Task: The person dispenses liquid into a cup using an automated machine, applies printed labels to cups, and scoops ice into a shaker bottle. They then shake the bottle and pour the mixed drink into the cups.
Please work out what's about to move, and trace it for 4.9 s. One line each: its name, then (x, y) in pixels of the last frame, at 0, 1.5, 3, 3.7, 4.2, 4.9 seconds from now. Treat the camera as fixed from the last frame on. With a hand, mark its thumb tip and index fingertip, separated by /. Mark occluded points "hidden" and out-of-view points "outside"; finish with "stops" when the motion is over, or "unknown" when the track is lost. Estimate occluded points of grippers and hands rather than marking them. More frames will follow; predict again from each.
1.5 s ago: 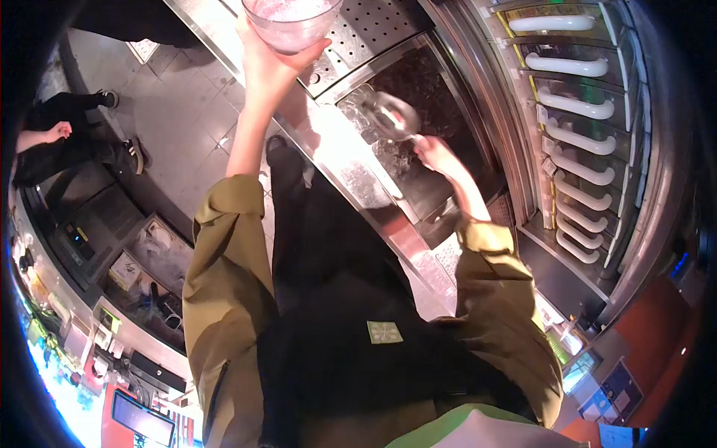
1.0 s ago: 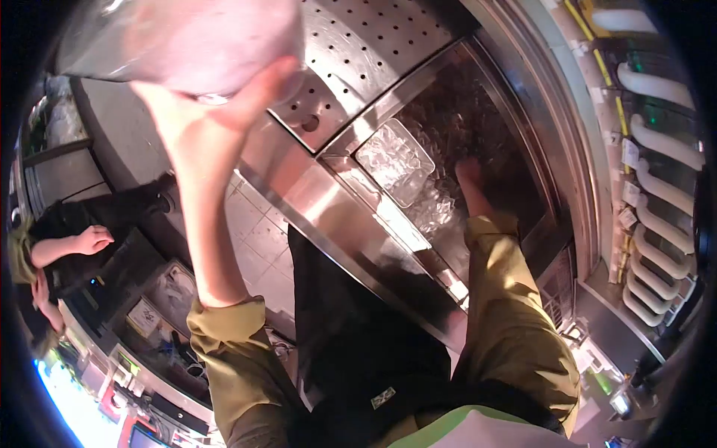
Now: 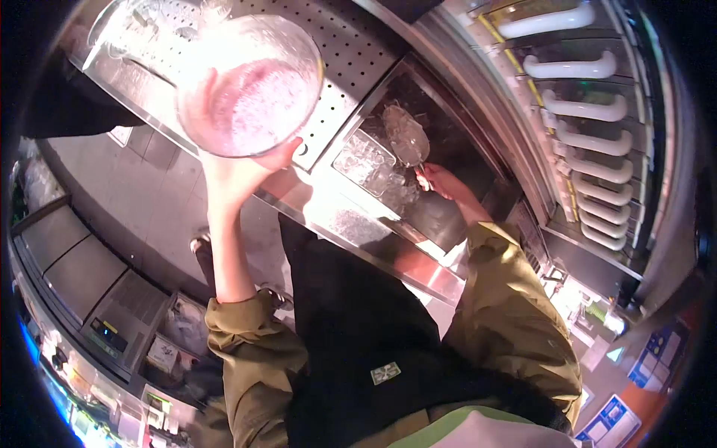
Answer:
clear plastic shaker cup: (252, 92) (316, 70) (270, 81) (270, 81) (361, 101) (331, 72)
metal ice scoop: (407, 139) (472, 145) (386, 139) (428, 171) (506, 179) (505, 145)
left hand: (296, 139)/(213, 73) (298, 111)/(239, 28) (240, 232)/(228, 212) (297, 96)/(207, 34) (328, 135)/(339, 15) (329, 106)/(285, 2)
right hand: (423, 170)/(417, 174) (507, 199)/(492, 206) (397, 159)/(393, 163) (442, 224)/(434, 221) (550, 255)/(529, 262) (619, 222)/(588, 255)

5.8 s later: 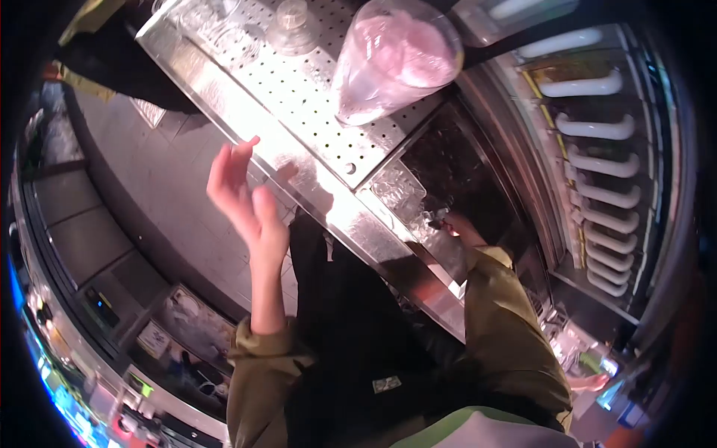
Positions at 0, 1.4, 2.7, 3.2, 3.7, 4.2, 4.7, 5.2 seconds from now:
metal ice scoop: (432, 213) (446, 182) (498, 189) hidden hidden hidden hidden hidden
steel sliding ice bin lid: (499, 168) (499, 168) hidden (505, 213) (478, 186) (474, 184) (474, 192) (466, 202)
left hand: (268, 182)/(223, 146) (278, 250)/(273, 231) (200, 162)/(210, 138) (187, 230)/(191, 205) (243, 145)/(255, 131) (264, 16)/(278, 10) (289, 43)/(279, 4) (314, 10)/outside
right hand: (445, 213)/(442, 215) (453, 218)/(446, 217) (540, 245)/(523, 256) (469, 170)/(478, 159) (440, 189)/(465, 183) (431, 192)/(456, 188) (427, 216)/(438, 203) (429, 231)/(428, 222)

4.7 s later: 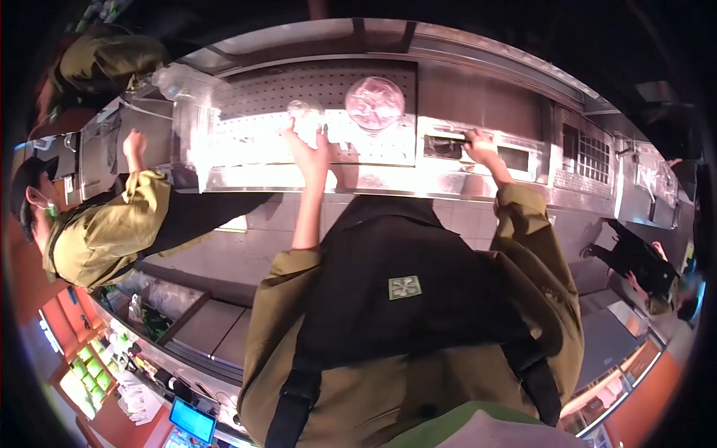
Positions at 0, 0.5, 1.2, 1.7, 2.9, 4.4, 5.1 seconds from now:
clear plastic shaker cup: (374, 105) (374, 105) (384, 123) (376, 120) (336, 365) outside outside
clear domed shaker lid: (303, 118) (299, 114) (379, 97) (375, 100) (373, 341) (460, 429) (461, 407)
left hand: (320, 132)/(294, 119) (312, 107)/(288, 101) (396, 100)/(378, 71) (391, 106)/(381, 81) (410, 415)/(394, 431) outside outside
right hand: (465, 145)/(466, 132) (473, 153)/(469, 148) (399, 103)/(373, 125) (395, 105)/(366, 116) (376, 246)/(309, 283) (449, 434)/(285, 425) outside/(254, 417)

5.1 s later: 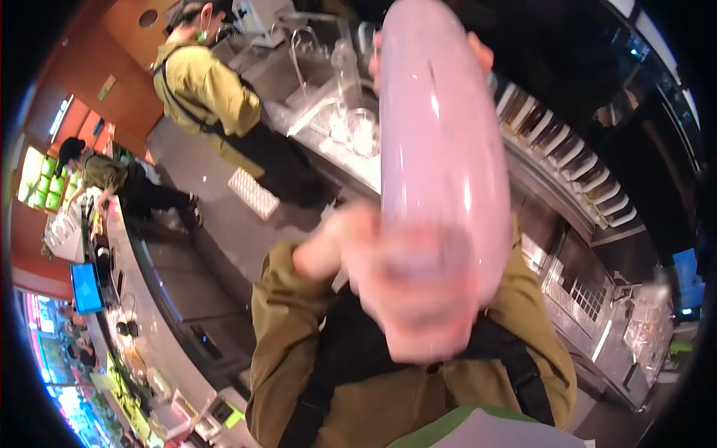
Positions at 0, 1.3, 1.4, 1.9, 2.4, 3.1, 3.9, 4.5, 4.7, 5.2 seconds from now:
clear plastic shaker cup: (439, 129) (457, 167) (462, 153) (484, 159) (464, 148) (407, 165) (405, 144) (410, 138) (413, 137) (428, 147)
clear domed shaker lid: (435, 293) (420, 337) (439, 311) (488, 305) (455, 246) (417, 132) (404, 99) (401, 86) (403, 83) (406, 121)
left hand: (455, 340)/(448, 328) (446, 364)/(456, 362) (455, 353)/(465, 351) (461, 358)/(458, 356) (469, 316)/(465, 325) (424, 133)/(427, 118) (422, 128)/(419, 113) (421, 110)/(414, 95) (423, 109)/(415, 95) (420, 129)/(410, 121)
right hand: (471, 48)/(414, 40) (506, 62)/(444, 39) (504, 68)/(444, 46) (517, 74)/(466, 45) (495, 111)/(453, 94) (424, 177)/(405, 168) (391, 149)/(427, 137) (391, 145)/(432, 140) (392, 143)/(432, 139) (407, 155)/(443, 143)

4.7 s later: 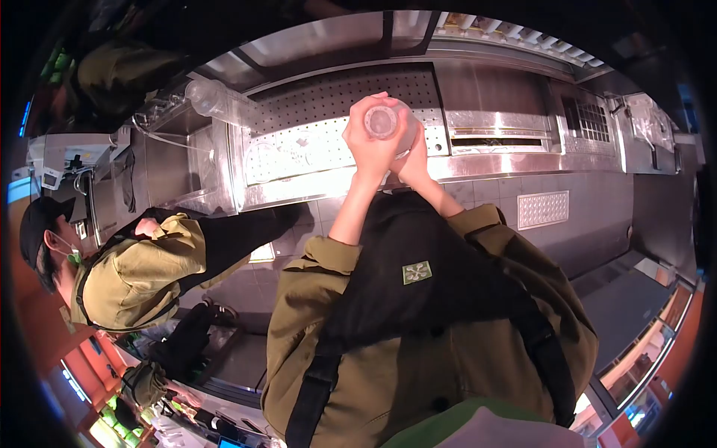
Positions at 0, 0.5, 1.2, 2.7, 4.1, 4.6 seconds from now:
clear plastic shaker cup: (403, 143) (412, 129) (405, 127) (438, 136) (372, 170) (367, 166)
clear domed shaker lid: (384, 123) (355, 111) (345, 126) (423, 119) (328, 150) (322, 150)
left hand: (401, 109)/(378, 99) (365, 97)/(346, 96) (342, 175)/(317, 183) (437, 129)/(422, 102) (333, 158)/(335, 150) (321, 155)/(334, 146)
right hand: (374, 157)/(408, 115) (397, 154)/(426, 112) (400, 150)/(414, 99) (393, 150)/(427, 107) (348, 178)/(350, 134) (335, 177)/(338, 131)

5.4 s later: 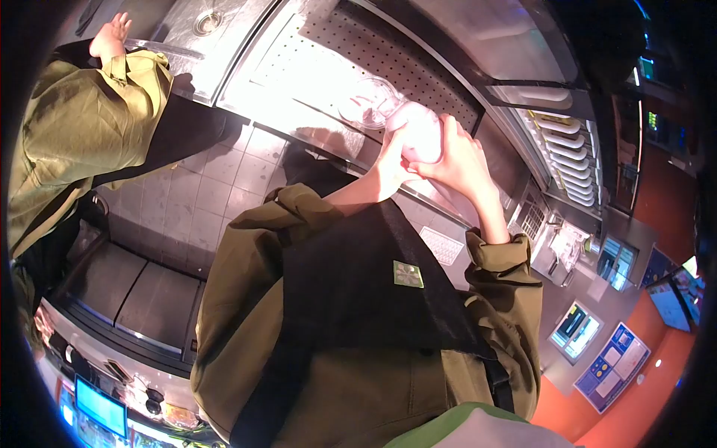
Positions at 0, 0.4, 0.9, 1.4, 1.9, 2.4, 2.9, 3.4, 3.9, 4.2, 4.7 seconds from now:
clear plastic shaker cup: (439, 170) (444, 162) (459, 177) (462, 173) (461, 173) (463, 174) (458, 176) (454, 176) (449, 178) (440, 175) (439, 176)
left hand: (400, 122)/(421, 125) (404, 126)/(414, 121) (416, 136)/(417, 120) (401, 125)/(406, 118) (397, 123)/(410, 119) (400, 121)/(419, 122) (407, 126)/(408, 122) (408, 131)/(406, 129) (412, 136)/(401, 131) (421, 139)/(397, 126) (426, 148)/(396, 121)
right hand: (415, 167)/(444, 122) (438, 190)/(460, 129) (487, 220)/(497, 194) (505, 222)/(497, 195) (503, 220)/(499, 194) (505, 221)/(503, 194) (500, 216)/(492, 195) (494, 214)/(487, 192) (483, 213)/(476, 188) (477, 207)/(465, 182) (473, 205)/(457, 184)

